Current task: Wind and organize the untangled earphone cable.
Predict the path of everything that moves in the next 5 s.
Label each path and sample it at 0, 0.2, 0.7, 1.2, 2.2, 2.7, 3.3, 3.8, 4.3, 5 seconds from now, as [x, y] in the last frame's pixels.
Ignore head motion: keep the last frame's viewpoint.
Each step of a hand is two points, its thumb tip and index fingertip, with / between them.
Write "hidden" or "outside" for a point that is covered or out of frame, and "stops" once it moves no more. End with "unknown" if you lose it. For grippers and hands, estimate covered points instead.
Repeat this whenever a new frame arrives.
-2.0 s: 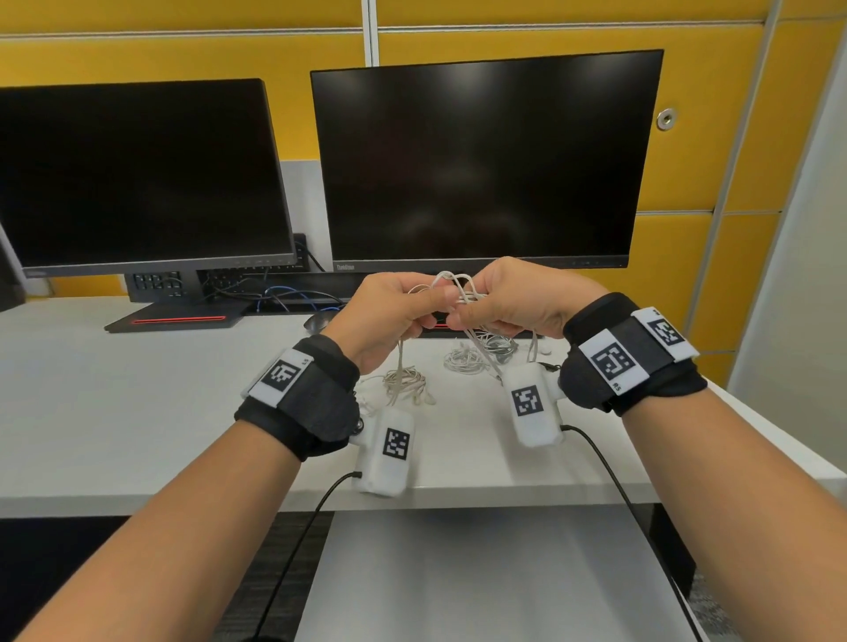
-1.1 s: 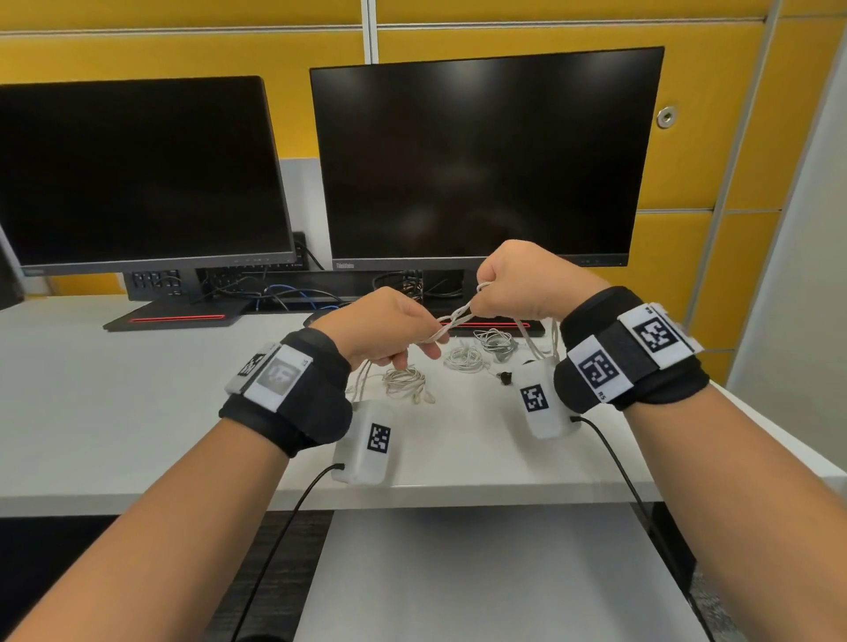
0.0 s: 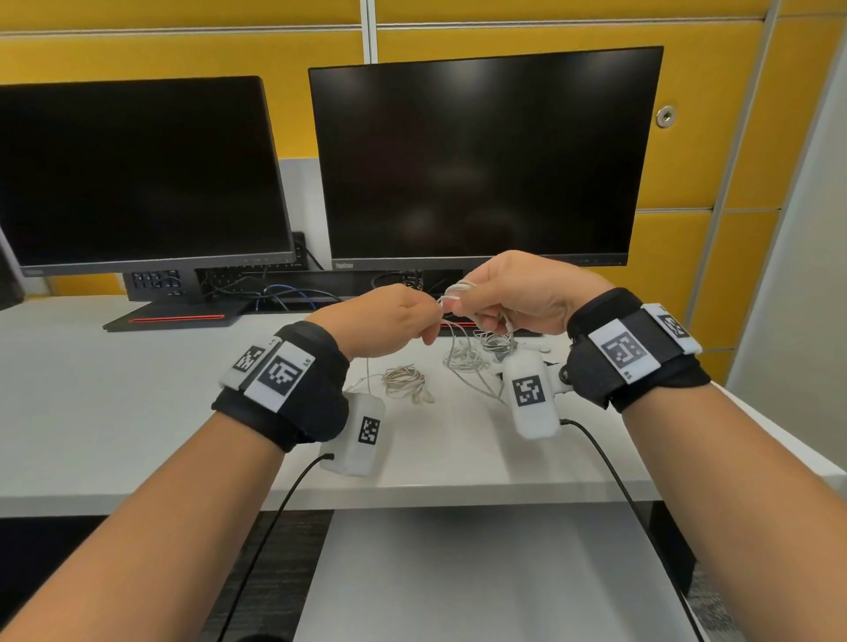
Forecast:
white earphone cable: [457, 302] [459, 300] [459, 302] [469, 267] [465, 283] [455, 305] [457, 329] [461, 331] [461, 330] [454, 295]
left hand: [435, 303]/[426, 338] [431, 299]/[439, 329] [455, 298]/[451, 325] [451, 366]/[465, 275] [447, 281]/[451, 286] [444, 285]/[449, 284] [434, 308]/[440, 310] [420, 304]/[443, 301] [454, 311]/[442, 309] [444, 292]/[432, 274]
right hand: [449, 311]/[466, 326] [441, 323]/[455, 335] [463, 304]/[461, 316] [477, 244]/[492, 261] [454, 277]/[461, 288] [439, 284]/[453, 303] [442, 295]/[439, 316] [446, 304]/[443, 324] [444, 299]/[441, 321] [452, 272]/[449, 295]

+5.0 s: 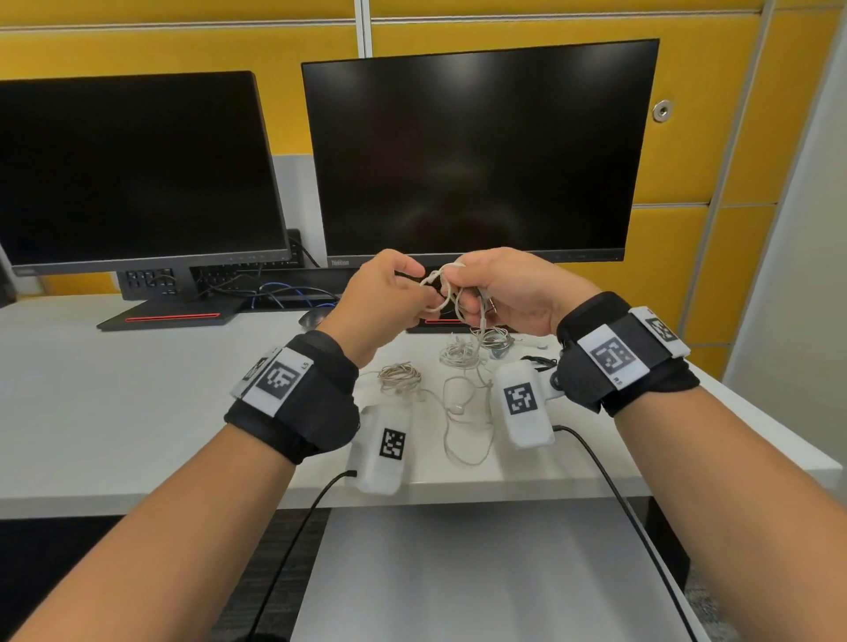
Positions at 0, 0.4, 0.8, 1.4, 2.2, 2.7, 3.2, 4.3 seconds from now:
white earphone cable: [450, 291] [447, 285] [457, 294] [463, 280] [471, 279] [473, 279] [476, 276] [477, 269]
left hand: [439, 288]/[427, 270] [407, 256]/[416, 248] [424, 281]/[428, 282] [418, 254]/[427, 259] [413, 271]/[421, 280] [415, 248]/[411, 259] [406, 304]/[400, 319] [370, 344]/[361, 332]
right hand: [448, 268]/[444, 292] [443, 295]/[445, 314] [460, 267]/[453, 289] [474, 257]/[474, 273] [482, 251]/[468, 260] [475, 249]/[469, 261] [485, 248]/[480, 259] [506, 223]/[502, 234]

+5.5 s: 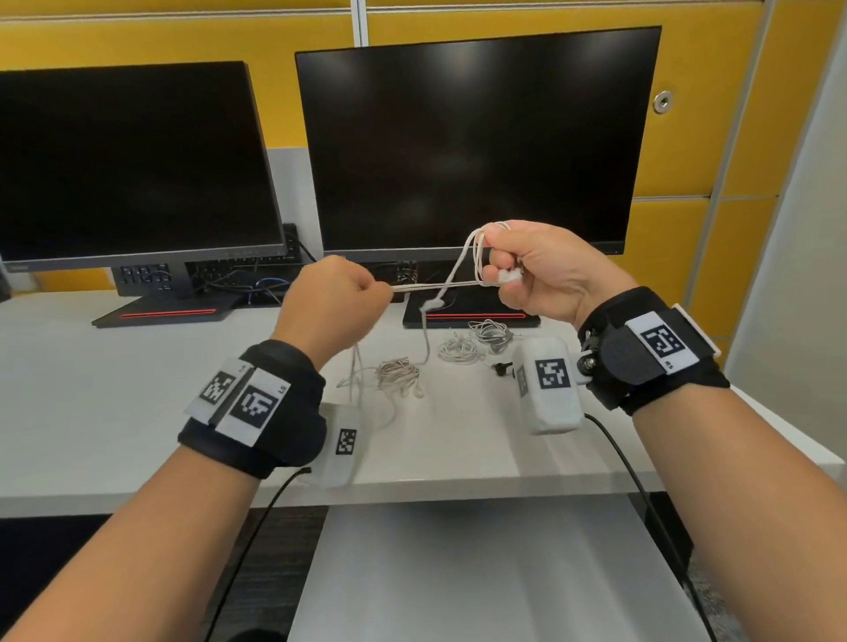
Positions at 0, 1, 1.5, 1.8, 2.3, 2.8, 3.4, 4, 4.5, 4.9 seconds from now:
white earphone cable: [467, 267] [463, 262] [453, 275] [452, 297] [467, 292] [462, 269] [452, 273] [491, 271] [471, 274] [476, 275]
left hand: [377, 279]/[371, 309] [433, 307]/[423, 295] [445, 289]/[445, 290] [439, 278]/[445, 277] [461, 287]/[466, 297] [442, 266]/[459, 307] [460, 293]/[450, 304] [410, 288]/[412, 287] [449, 284]/[464, 289] [470, 293]/[471, 325]
right hand: [485, 230]/[474, 238] [478, 232]/[469, 243] [482, 266]/[459, 253] [440, 283]/[444, 296] [458, 260]/[455, 273] [474, 239]/[464, 253] [460, 237]/[443, 260] [503, 228]/[505, 238] [468, 232]/[467, 249] [473, 228]/[468, 244]

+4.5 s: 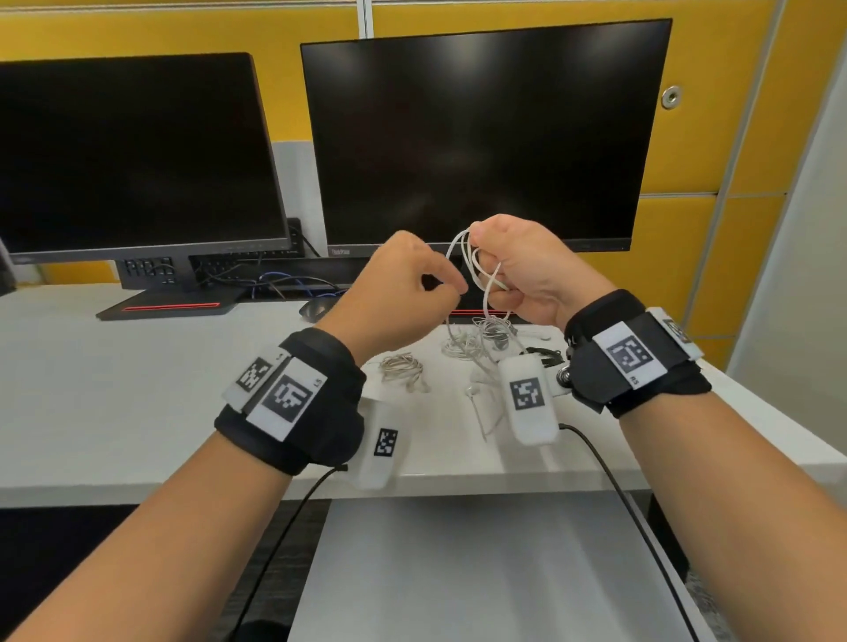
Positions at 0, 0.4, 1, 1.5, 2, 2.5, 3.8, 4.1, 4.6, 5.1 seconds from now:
white earphone cable: [476, 269] [481, 270] [448, 312] [456, 291] [460, 283] [451, 269] [480, 202] [446, 241] [461, 221] [474, 212]
left hand: [454, 278]/[469, 284] [476, 288]/[476, 320] [325, 165]/[340, 173] [471, 291]/[439, 284] [421, 271]/[441, 268] [416, 230]/[430, 240] [454, 233]/[464, 270] [430, 176]/[439, 209] [444, 178]/[449, 217] [464, 218]/[476, 243]
right hand: [474, 227]/[473, 243] [479, 223]/[474, 239] [464, 291]/[461, 309] [458, 255]/[450, 267] [493, 227]/[484, 230] [463, 267]/[469, 296] [489, 154]/[468, 177] [445, 196]/[436, 252] [462, 185]/[445, 237] [461, 232]/[448, 230]

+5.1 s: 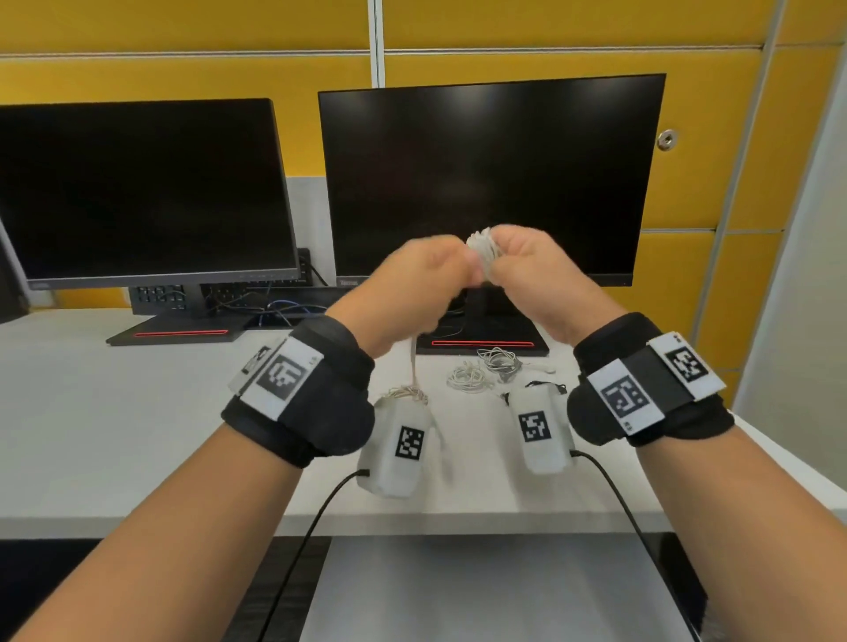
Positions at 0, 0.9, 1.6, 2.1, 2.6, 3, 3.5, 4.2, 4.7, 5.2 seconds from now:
white earphone cable: [482, 252] [468, 299] [474, 286] [463, 307] [463, 306] [464, 312] [468, 328] [477, 306] [491, 329] [525, 526]
left hand: [472, 258]/[483, 281] [445, 241]/[451, 264] [459, 290]/[462, 310] [461, 296]/[472, 299] [441, 292]/[455, 289] [459, 313]/[455, 291] [474, 309]/[485, 302] [497, 315]/[474, 313] [449, 316]/[480, 307] [486, 498]/[505, 499]
right hand: [469, 270]/[456, 268] [454, 273]/[442, 299] [477, 262]/[460, 266] [460, 287]/[450, 295] [464, 283]/[456, 288] [460, 293]/[451, 297] [456, 307]/[454, 304] [481, 290]/[476, 283] [502, 324]/[496, 313] [527, 511]/[544, 503]

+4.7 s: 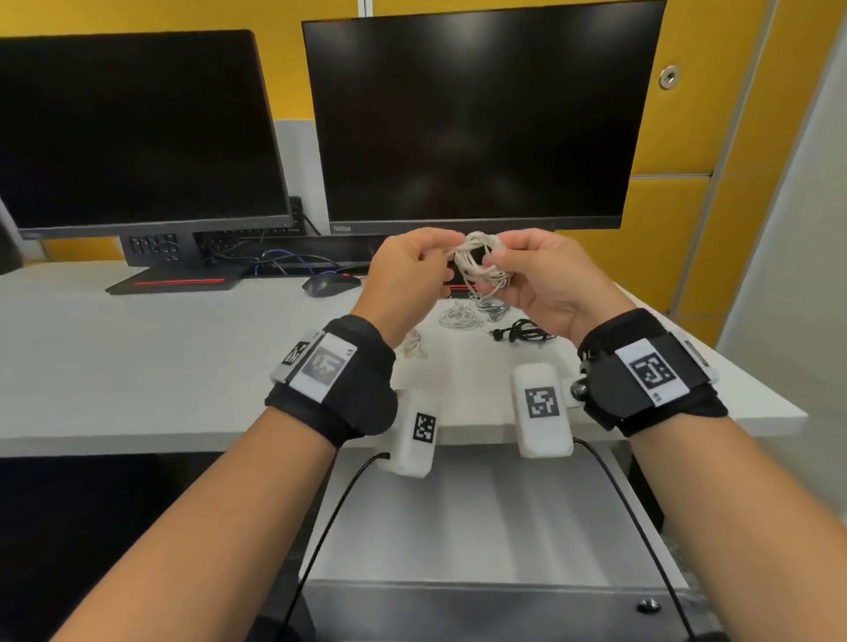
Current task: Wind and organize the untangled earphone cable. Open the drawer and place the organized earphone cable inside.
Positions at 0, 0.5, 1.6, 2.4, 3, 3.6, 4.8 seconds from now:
white earphone cable: [479, 262] [505, 430] [491, 538] [475, 542] [519, 605] outside outside
grey cabinet drawer: [496, 616] [496, 616] [485, 605] outside outside outside outside
left hand: [438, 250]/[468, 241] [471, 409]/[488, 408] [363, 546]/[309, 569] [345, 578]/[315, 629] outside outside [402, 343]/[390, 297]
right hand: [490, 258]/[484, 248] [508, 419]/[522, 411] [503, 529]/[517, 527] [486, 532]/[497, 525] [524, 590]/[540, 577] outside [564, 330]/[558, 316]

